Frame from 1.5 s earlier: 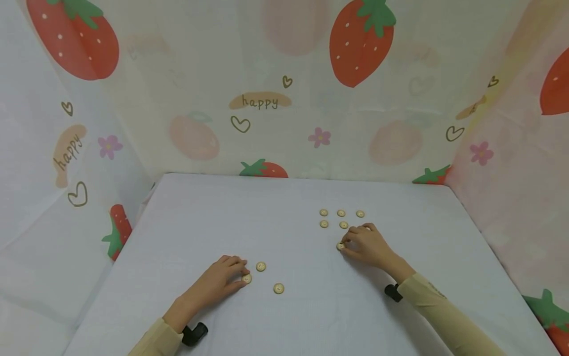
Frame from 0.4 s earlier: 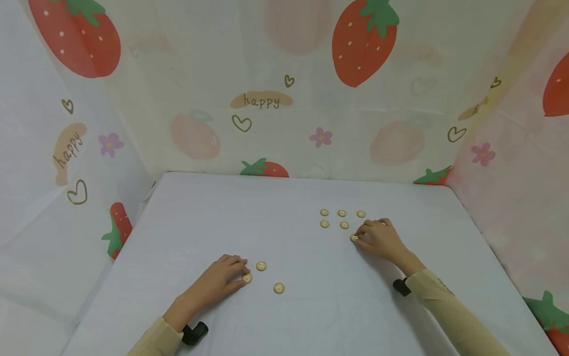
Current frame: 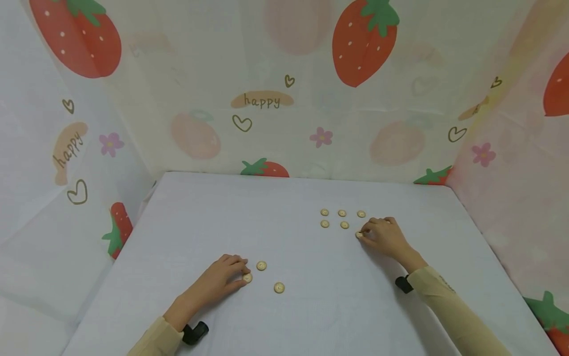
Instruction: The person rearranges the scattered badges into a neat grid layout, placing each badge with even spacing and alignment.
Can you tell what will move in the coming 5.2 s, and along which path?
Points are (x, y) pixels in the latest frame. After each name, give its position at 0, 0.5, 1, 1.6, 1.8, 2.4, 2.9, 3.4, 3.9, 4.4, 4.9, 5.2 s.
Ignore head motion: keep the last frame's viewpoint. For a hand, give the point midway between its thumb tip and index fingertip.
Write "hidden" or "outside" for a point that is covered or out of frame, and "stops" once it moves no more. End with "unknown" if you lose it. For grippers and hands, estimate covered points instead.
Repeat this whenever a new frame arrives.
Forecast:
right hand: (352, 231) (356, 229) (357, 226) (356, 223) (356, 223) (356, 223) (355, 221) (343, 223) (328, 232) (316, 238) (306, 246) (301, 252)

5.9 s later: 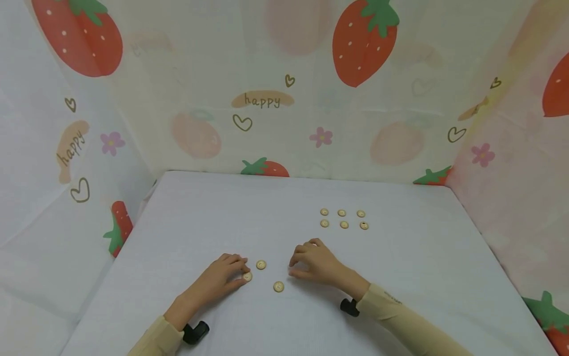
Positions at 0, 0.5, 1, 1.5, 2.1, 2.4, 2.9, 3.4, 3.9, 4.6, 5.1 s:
round gold badge: (278, 286) (278, 286) (279, 286) (278, 285) (289, 279) (298, 271) (313, 266) (325, 262) (340, 257) (355, 249) (362, 244)
right hand: (287, 264) (281, 274) (277, 279) (276, 280) (286, 273) (294, 267) (308, 259) (320, 255) (333, 250) (348, 244) (355, 239)

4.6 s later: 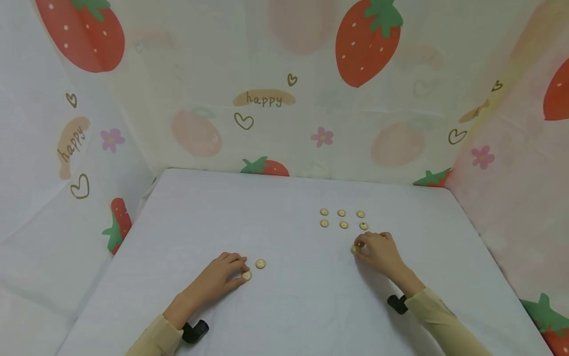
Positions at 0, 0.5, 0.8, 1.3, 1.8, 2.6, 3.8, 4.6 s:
round gold badge: (355, 249) (362, 244) (366, 242) (367, 239) (367, 239) hidden (367, 239) (367, 239)
right hand: (348, 244) (354, 240) (358, 238) (358, 236) (359, 236) (355, 233) (317, 234) (290, 243)

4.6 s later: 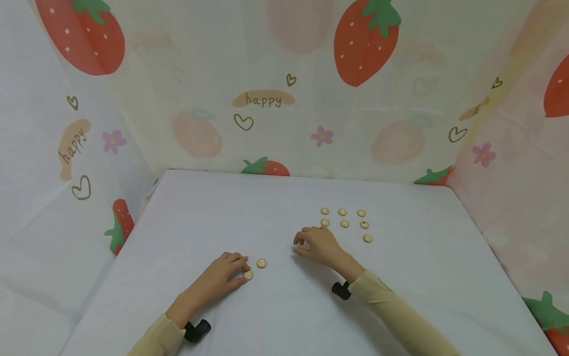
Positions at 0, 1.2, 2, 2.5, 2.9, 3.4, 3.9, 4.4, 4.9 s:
round gold badge: (261, 263) (261, 263) (261, 263) (260, 263) (261, 262) (269, 260) (283, 257) (292, 255) (303, 252)
right hand: (290, 243) (267, 255) (262, 259) (261, 258) (262, 258) (269, 254) (281, 251) (290, 249) (300, 247)

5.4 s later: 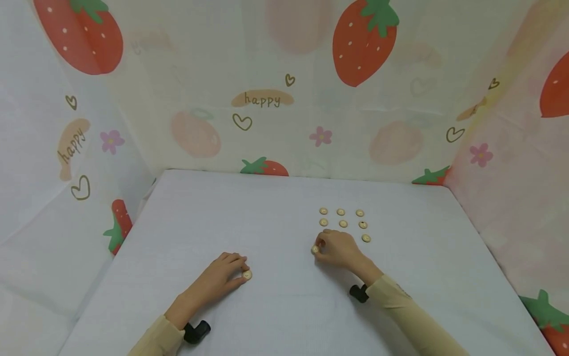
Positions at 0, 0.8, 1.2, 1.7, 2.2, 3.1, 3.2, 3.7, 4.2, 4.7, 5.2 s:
round gold badge: (316, 249) (335, 243) (344, 240) stops
round gold badge: (246, 275) (246, 275) (246, 275) (246, 275) (246, 275) (252, 271) (254, 269) (271, 263) (285, 259) (301, 251) (313, 246)
right hand: (311, 245) (330, 238) (338, 236) stops

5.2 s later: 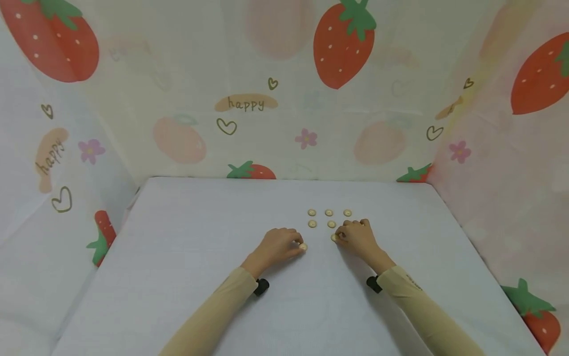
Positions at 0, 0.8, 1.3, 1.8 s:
round gold badge: (302, 247) (313, 238) stops
left hand: (298, 243) (309, 233) stops

